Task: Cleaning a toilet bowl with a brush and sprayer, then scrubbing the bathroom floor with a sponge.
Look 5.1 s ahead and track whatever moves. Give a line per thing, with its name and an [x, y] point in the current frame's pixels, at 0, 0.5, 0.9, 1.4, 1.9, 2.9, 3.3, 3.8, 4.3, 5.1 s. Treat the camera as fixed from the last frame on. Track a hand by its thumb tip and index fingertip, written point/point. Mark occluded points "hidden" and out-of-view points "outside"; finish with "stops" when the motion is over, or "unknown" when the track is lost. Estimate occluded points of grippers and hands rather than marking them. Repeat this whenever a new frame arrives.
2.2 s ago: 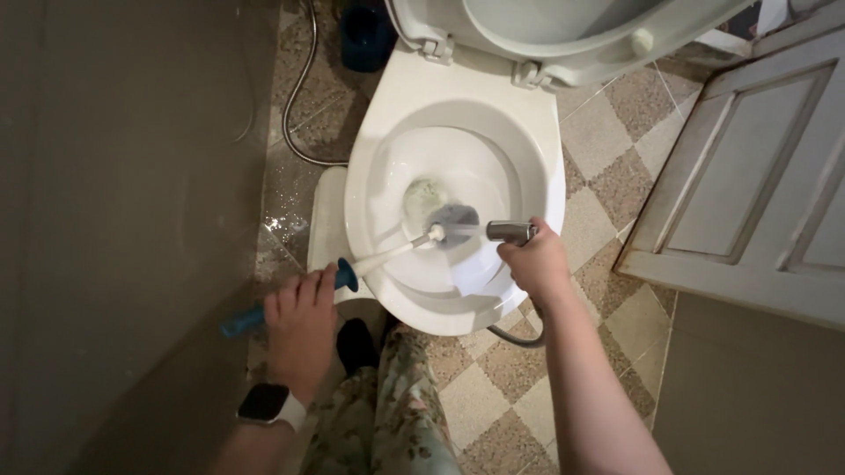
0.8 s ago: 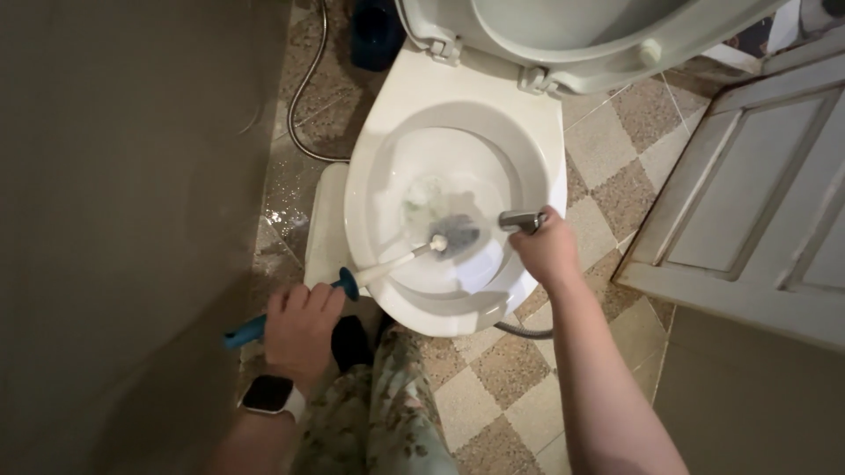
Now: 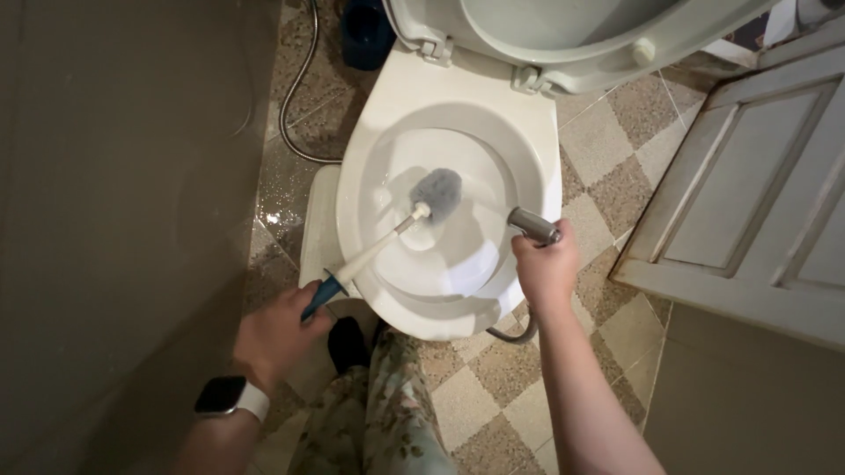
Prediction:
toilet brush with blue handle: [364, 257] [364, 256] [364, 261] [364, 255] [361, 272] [293, 314] [263, 321] [224, 316] [192, 345] [194, 384]
chrome bidet sprayer with hose: [535, 227] [523, 211] [517, 205] [583, 206] [565, 202] [781, 229] outside [793, 355] [693, 429] [527, 426]
left hand: [328, 315]/[320, 289] [326, 313]/[318, 287] [325, 315]/[321, 284] [324, 332]/[323, 327] [322, 343]/[323, 343] [245, 430]/[224, 388] [204, 458]/[187, 395] [150, 470]/[155, 390] outside/[133, 426] outside/[155, 459]
right hand: [514, 250]/[525, 243] [508, 231]/[521, 223] [508, 225]/[515, 217] [566, 222]/[585, 211] [550, 224]/[563, 215] [735, 266]/[773, 242] outside [767, 380]/[804, 364] [668, 463]/[686, 430] [526, 467]/[543, 423]

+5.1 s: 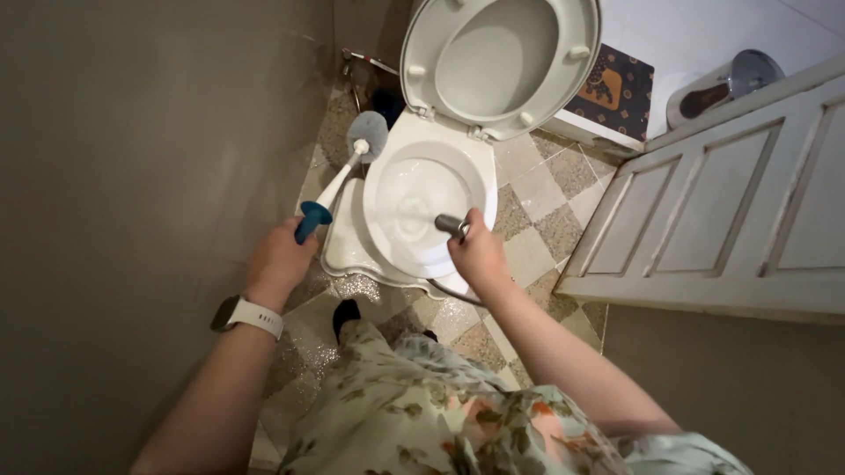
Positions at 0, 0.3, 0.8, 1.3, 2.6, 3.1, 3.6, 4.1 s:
toilet brush with blue handle: [337, 183] [326, 186] [317, 183] [324, 182] [336, 176] [347, 172] [344, 175] [339, 179]
chrome bidet sprayer with hose: [453, 227] [444, 229] [474, 173] [542, 191] [556, 236] [528, 182] [522, 160] [569, 199]
left hand: [320, 238]/[307, 225] [307, 241]/[296, 236] [296, 236]/[287, 233] [305, 233]/[296, 224] [313, 224]/[302, 214] [323, 221]/[311, 211] [323, 222]/[312, 211] [316, 225]/[305, 215]
right hand: [451, 242]/[460, 230] [447, 243]/[455, 230] [474, 187]/[485, 177] [527, 208]/[544, 201] [544, 249]/[558, 245] [512, 203]/[526, 194] [513, 178]/[523, 169] [558, 213]/[574, 207]

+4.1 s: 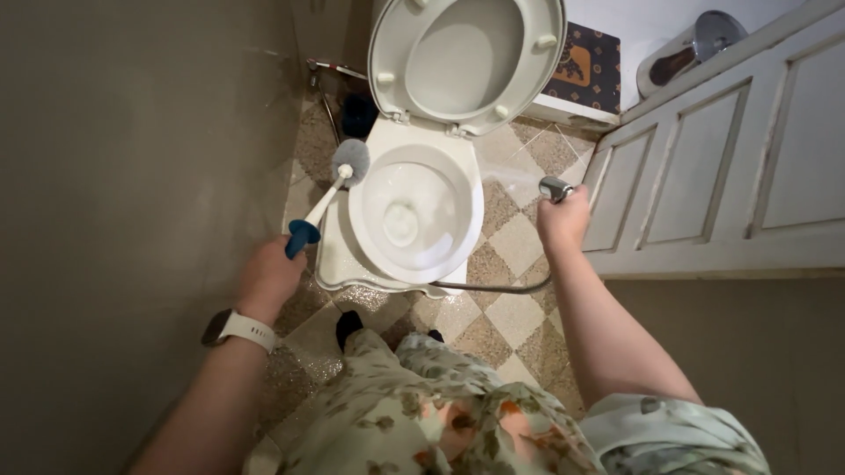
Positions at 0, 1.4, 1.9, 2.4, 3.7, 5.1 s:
chrome bidet sprayer with hose: [556, 190] [544, 192] [557, 233] [528, 205] [444, 221] [543, 215]
left hand: [307, 253]/[294, 243] [305, 261]/[293, 252] [306, 259]/[295, 249] [301, 260]/[290, 252] [305, 262]/[291, 261] [294, 260]/[283, 253]
right hand: [547, 205]/[562, 197] [529, 213]/[543, 205] [538, 247]/[552, 243] [514, 218]/[529, 214] [445, 235]/[453, 222] [529, 228]/[545, 223]

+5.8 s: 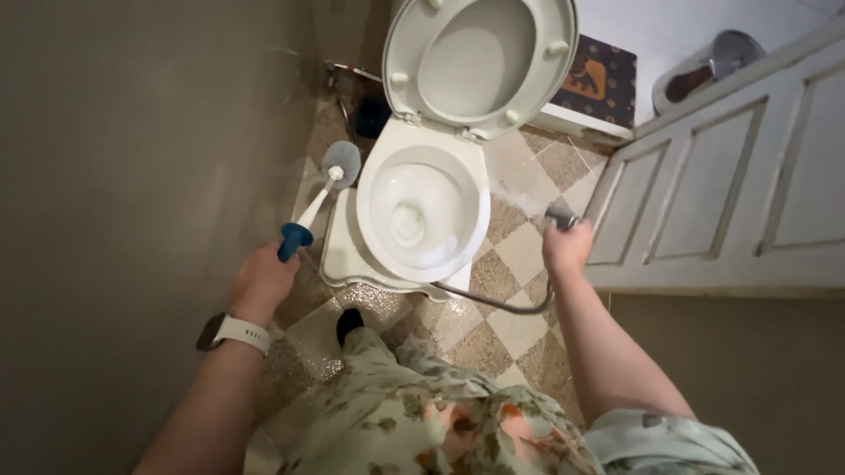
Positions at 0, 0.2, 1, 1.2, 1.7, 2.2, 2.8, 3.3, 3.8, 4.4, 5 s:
toilet brush with blue handle: [316, 205] [319, 222] [370, 286] [368, 298] [367, 292] [363, 280] [347, 244] [339, 214] [340, 171] [387, 155] [394, 106]
chrome bidet sprayer with hose: [561, 219] [545, 245] [556, 231] [536, 242] [545, 262] [474, 288] [463, 157] [536, 31] [647, 18] [655, 106] [561, 105]
left hand: [300, 257]/[287, 248] [307, 280]/[293, 274] [371, 354]/[346, 333] [370, 366]/[347, 344] [366, 357]/[341, 335] [359, 342]/[338, 322] [345, 307]/[325, 293] [326, 278]/[320, 268] [332, 238]/[320, 221] [371, 215]/[352, 198] [361, 166]/[343, 142]
right hand: [543, 235]/[552, 231] [536, 261]/[546, 254] [542, 240]/[544, 246] [530, 253]/[530, 255] [534, 274]/[537, 282] [476, 302]/[482, 289] [467, 173]/[473, 156] [536, 57]/[549, 33] [638, 48]/[658, 26] [626, 130]/[649, 119] [537, 133]/[552, 120]

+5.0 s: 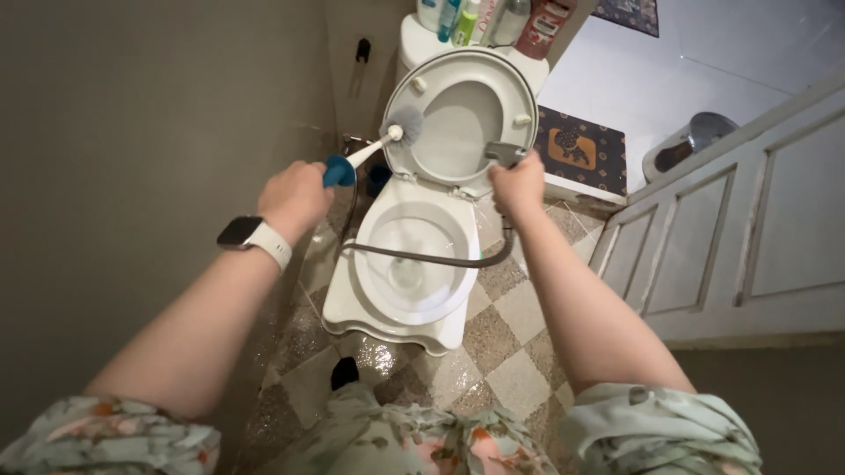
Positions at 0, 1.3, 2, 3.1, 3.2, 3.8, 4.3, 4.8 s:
toilet brush with blue handle: [366, 153] [352, 172] [378, 211] [397, 251] [396, 252] [387, 273] [383, 275] [382, 268]
chrome bidet sprayer with hose: [506, 156] [439, 284] [497, 319] [553, 299] [561, 294] [539, 342] [568, 288] [555, 269]
left hand: [336, 197]/[326, 181] [311, 193]/[312, 205] [341, 239]/[338, 244] [376, 303]/[359, 281] [375, 305]/[358, 282] [368, 327]/[350, 307] [367, 332]/[348, 312] [373, 326]/[353, 306]
right hand: [487, 178]/[501, 168] [442, 299]/[448, 288] [489, 339]/[496, 331] [538, 315]/[549, 306] [543, 310]/[556, 302] [525, 350]/[527, 356] [550, 302]/[558, 296] [535, 280]/[548, 277]

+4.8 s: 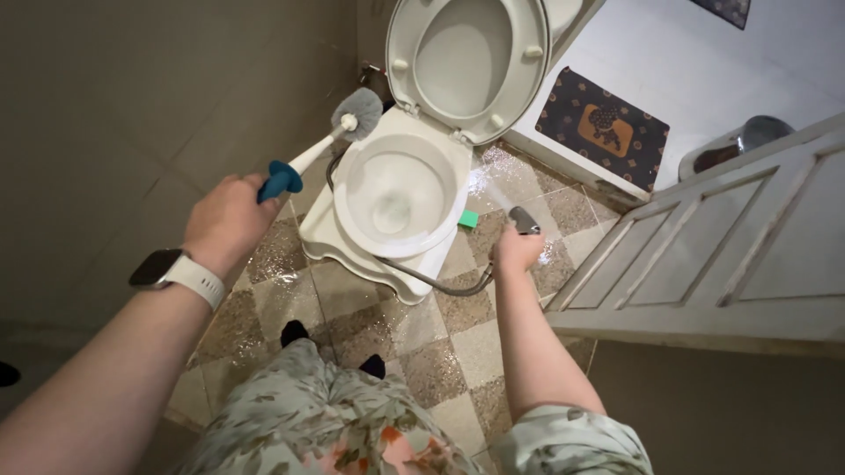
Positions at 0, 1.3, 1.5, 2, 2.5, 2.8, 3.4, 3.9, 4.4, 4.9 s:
toilet brush with blue handle: [313, 153] [340, 162] [336, 158] [325, 151] [330, 144] [327, 161] [358, 157] [363, 160] [365, 155] [368, 162]
chrome bidet sprayer with hose: [524, 222] [452, 180] [454, 172] [431, 175] [418, 172] [428, 170] [438, 143] [451, 147] [448, 151] [443, 151]
left hand: [286, 208]/[277, 188] [296, 175]/[296, 179] [298, 162]/[294, 170] [299, 143]/[299, 149] [305, 137]/[304, 147] [303, 157]/[299, 167] [327, 180]/[323, 167] [348, 173]/[343, 186] [350, 160]/[355, 176] [356, 177]/[354, 186]
right hand: [501, 229]/[515, 229] [441, 196]/[454, 191] [439, 190]/[450, 185] [423, 188]/[434, 182] [412, 186]/[425, 179] [426, 183]/[437, 175] [438, 157]/[445, 149] [448, 165]/[456, 155] [445, 168]/[454, 158] [441, 167]/[448, 159]

